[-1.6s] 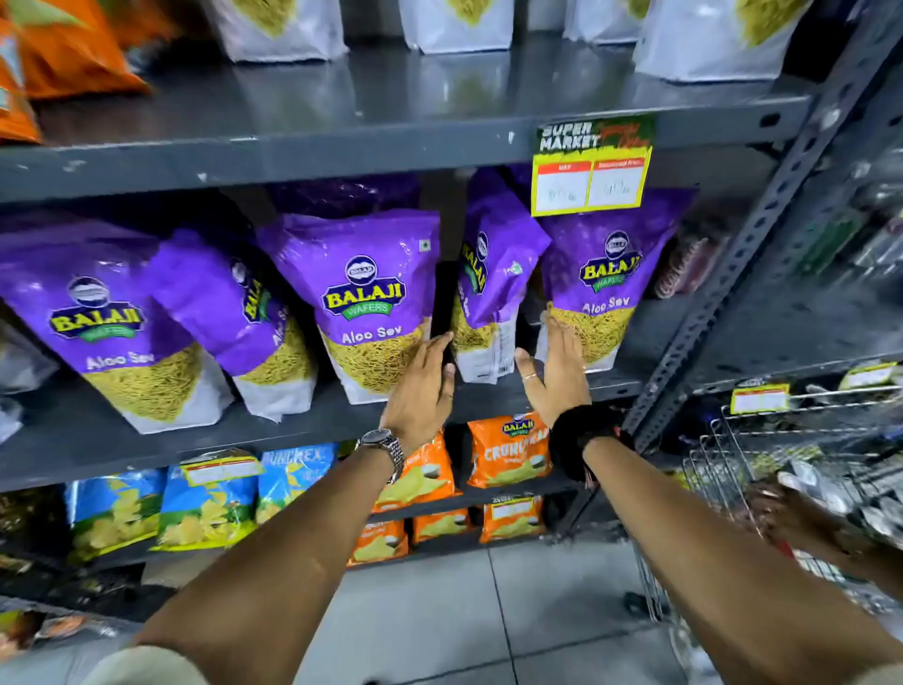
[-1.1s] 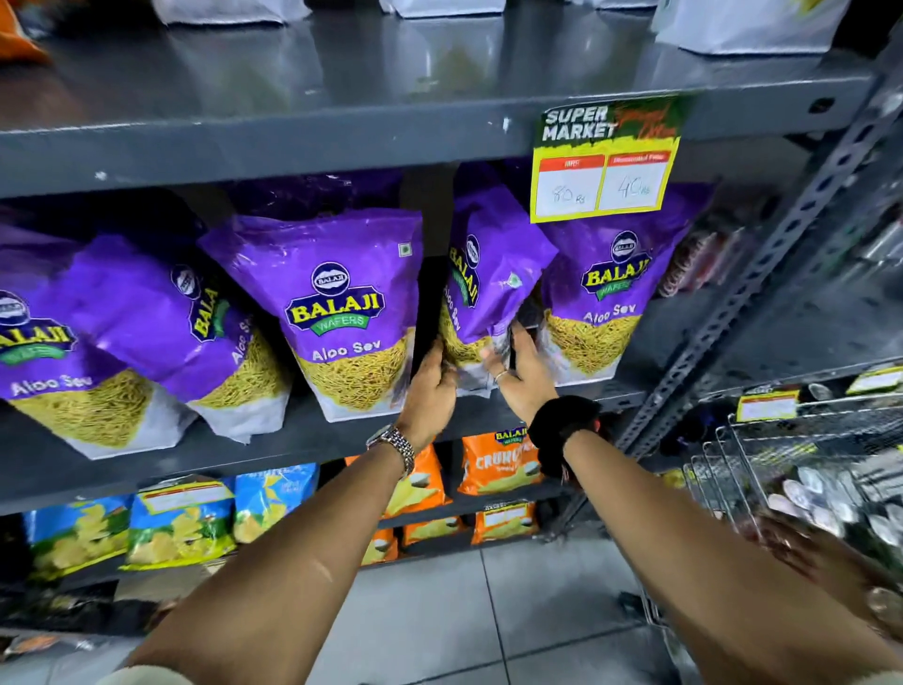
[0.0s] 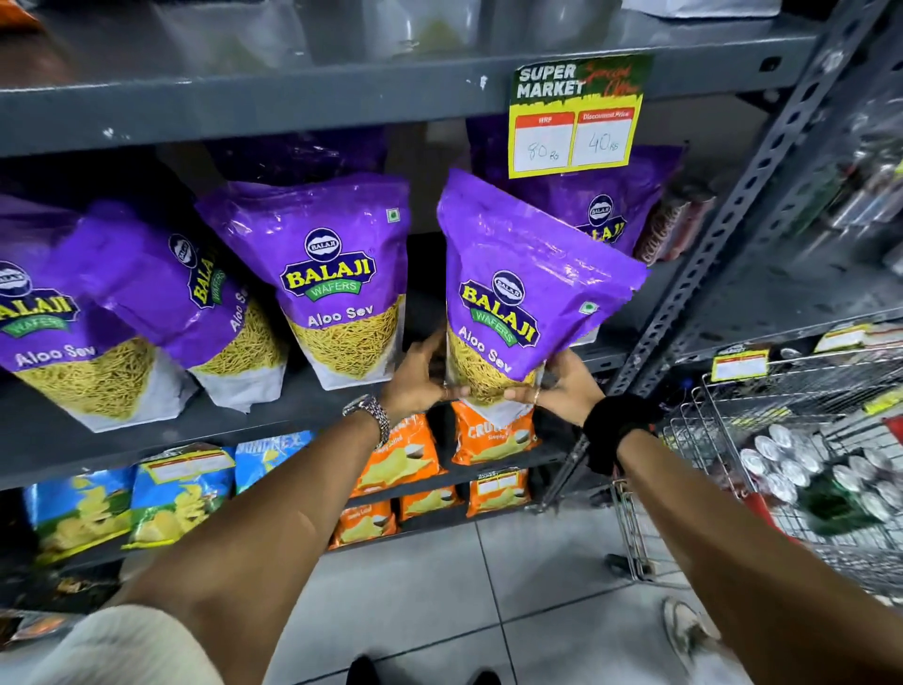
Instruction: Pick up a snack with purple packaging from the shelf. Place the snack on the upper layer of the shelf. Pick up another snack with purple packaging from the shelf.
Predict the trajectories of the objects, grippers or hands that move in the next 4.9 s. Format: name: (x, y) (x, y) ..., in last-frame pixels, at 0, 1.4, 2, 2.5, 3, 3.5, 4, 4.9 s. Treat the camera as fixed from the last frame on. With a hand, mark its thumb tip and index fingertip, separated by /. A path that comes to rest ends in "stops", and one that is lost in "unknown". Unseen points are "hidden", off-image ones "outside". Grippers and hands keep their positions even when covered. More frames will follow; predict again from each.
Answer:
purple Balaji Aloo Sev bag: (511, 304) outside outside outside stops
purple Balaji Aloo Sev bag: (190, 308) (190, 308) (190, 308) (190, 308) (190, 308) (194, 304) (192, 311) outside
left hand: (483, 393)/(455, 331) outside outside (214, 168)/(186, 115) (160, 389)/(153, 372) (197, 421)/(186, 351) (196, 391)/(164, 354) (31, 539)/outside
right hand: (497, 397)/(518, 351) outside outside (451, 79)/(453, 17) (267, 374)/(271, 336) (252, 373)/(247, 336) (254, 350)/(259, 320) (82, 451)/(113, 370)

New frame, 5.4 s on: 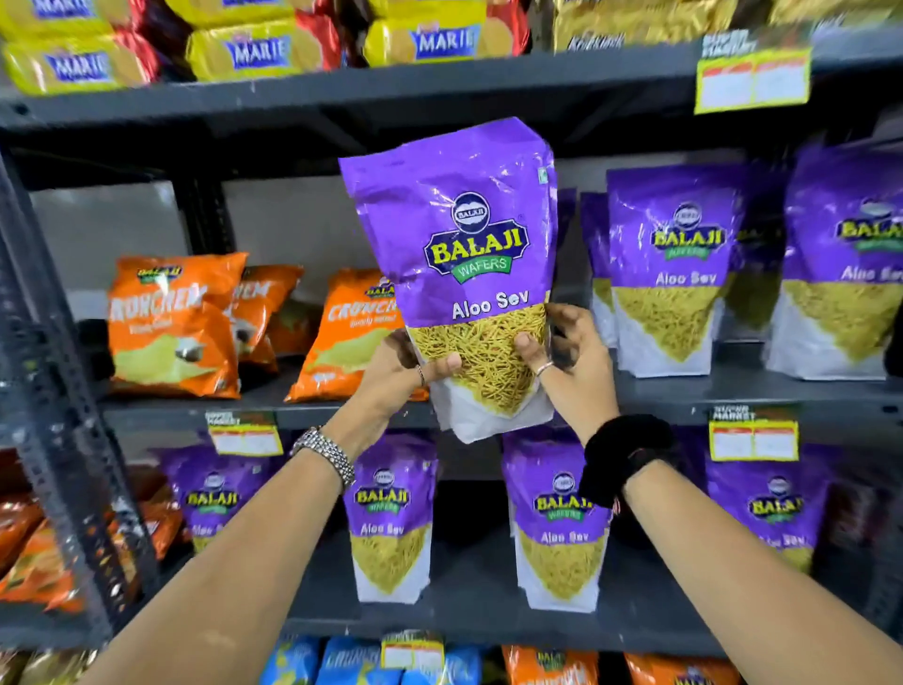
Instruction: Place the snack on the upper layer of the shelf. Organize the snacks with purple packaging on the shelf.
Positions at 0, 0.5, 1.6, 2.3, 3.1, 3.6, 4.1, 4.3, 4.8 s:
purple Balaji Aloo Sev bag: (468, 282) (523, 285) (534, 358) stops
purple Balaji Aloo Sev bag: (770, 511) (770, 511) (770, 511) (747, 519) (744, 517) (780, 534) stops
left hand: (459, 369)/(453, 335) (504, 323)/(489, 310) (648, 474)/(640, 452) (749, 587)/(722, 560) (657, 603)/(651, 591) (521, 569)/(529, 571) (529, 556)/(540, 565) (527, 555)/(541, 562) (407, 593)/(412, 594)
right hand: (515, 338)/(539, 311) (550, 323)/(570, 301) (776, 462)/(778, 457) (814, 545)/(808, 567) (772, 607)/(761, 601) (609, 580)/(598, 573) (600, 555)/(591, 566) (601, 557)/(588, 568) (518, 599)/(503, 591)

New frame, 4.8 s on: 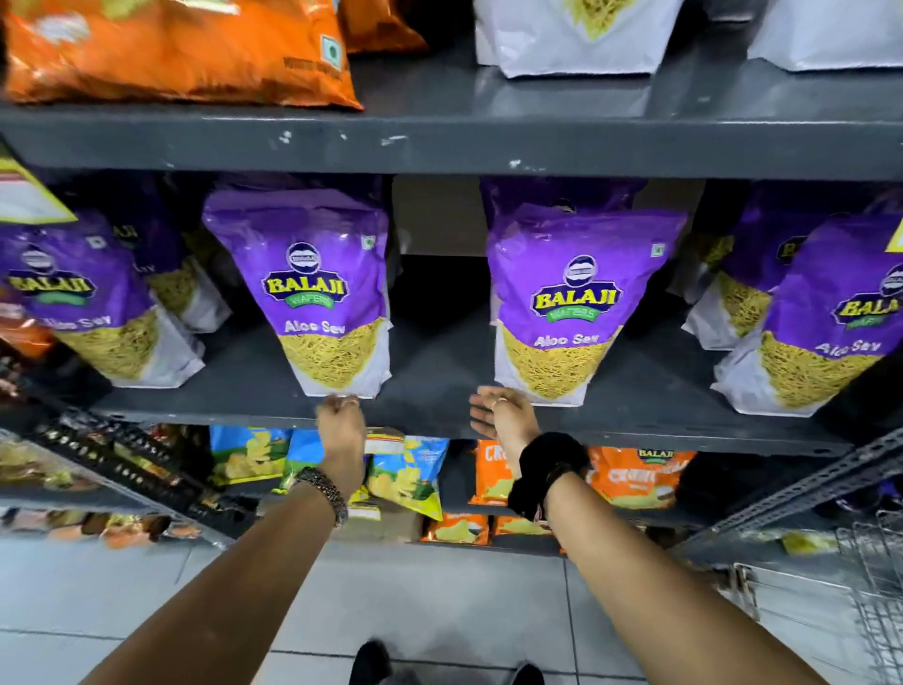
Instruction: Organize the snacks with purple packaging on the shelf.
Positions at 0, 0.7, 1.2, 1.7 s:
left hand: (355, 397)/(361, 399) (265, 338)/(306, 348) (166, 381)/(170, 380) (21, 340)/(83, 340)
right hand: (489, 407)/(472, 397) (368, 360)/(369, 357) (297, 398)/(297, 385) (159, 337)/(153, 348)

